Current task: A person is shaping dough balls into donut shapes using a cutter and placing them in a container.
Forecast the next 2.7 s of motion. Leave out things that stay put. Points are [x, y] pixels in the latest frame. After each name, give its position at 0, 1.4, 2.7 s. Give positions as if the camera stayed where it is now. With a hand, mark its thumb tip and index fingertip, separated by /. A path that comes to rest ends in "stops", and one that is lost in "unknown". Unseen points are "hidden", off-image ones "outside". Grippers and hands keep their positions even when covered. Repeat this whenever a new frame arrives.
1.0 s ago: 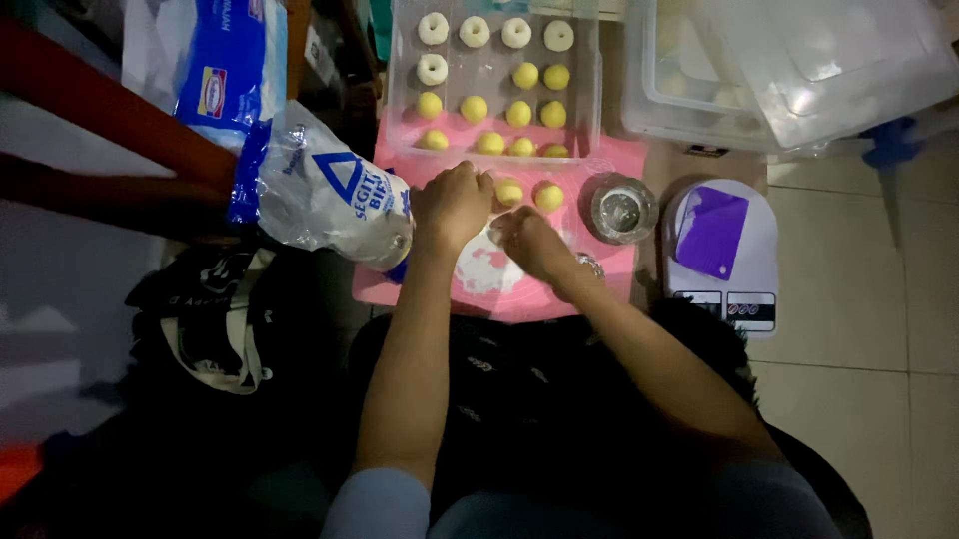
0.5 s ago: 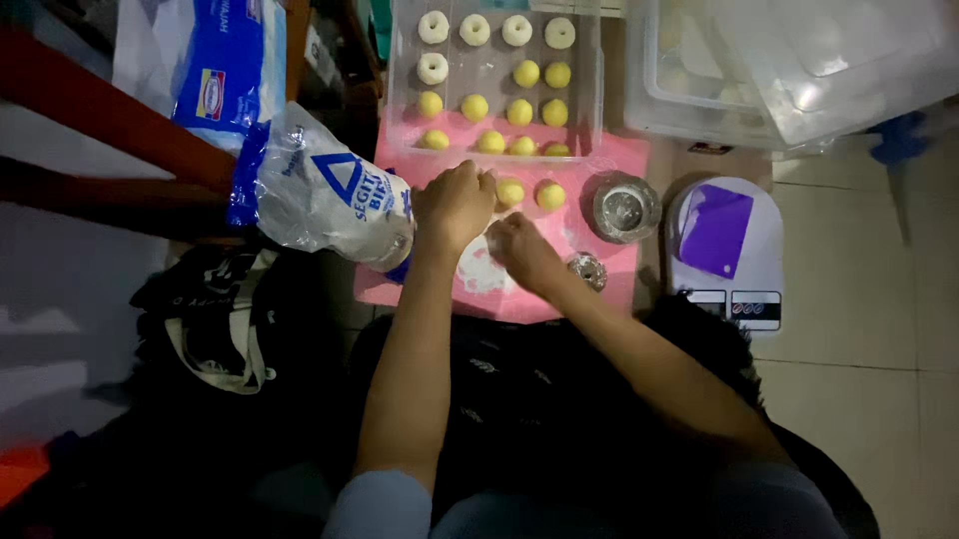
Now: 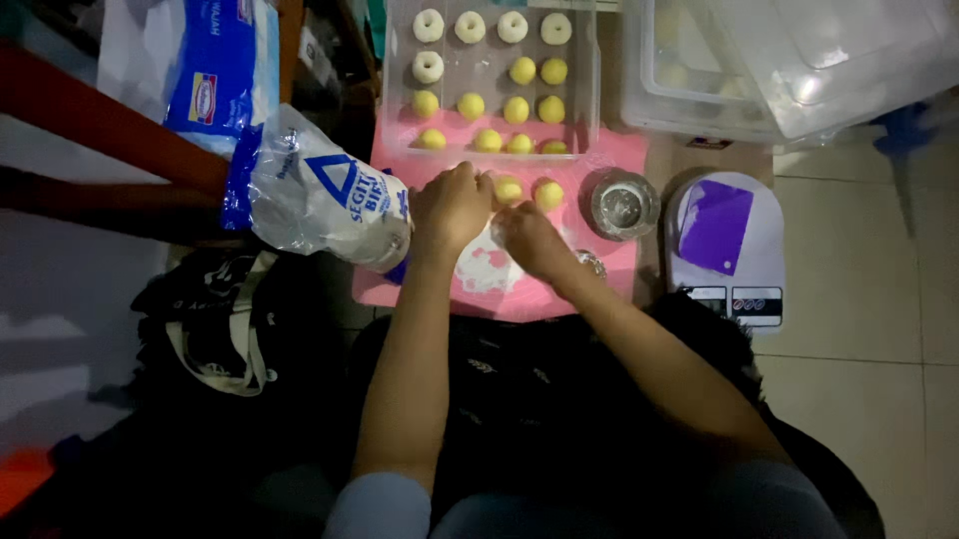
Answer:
flour-coated dough ball: [501, 228] [537, 206] [548, 245]
left hand: [481, 176]/[473, 184] [488, 174]/[479, 185] [503, 176]/[495, 186]
right hand: [513, 233]/[511, 233] [534, 219]/[536, 210] [557, 272]/[557, 248]

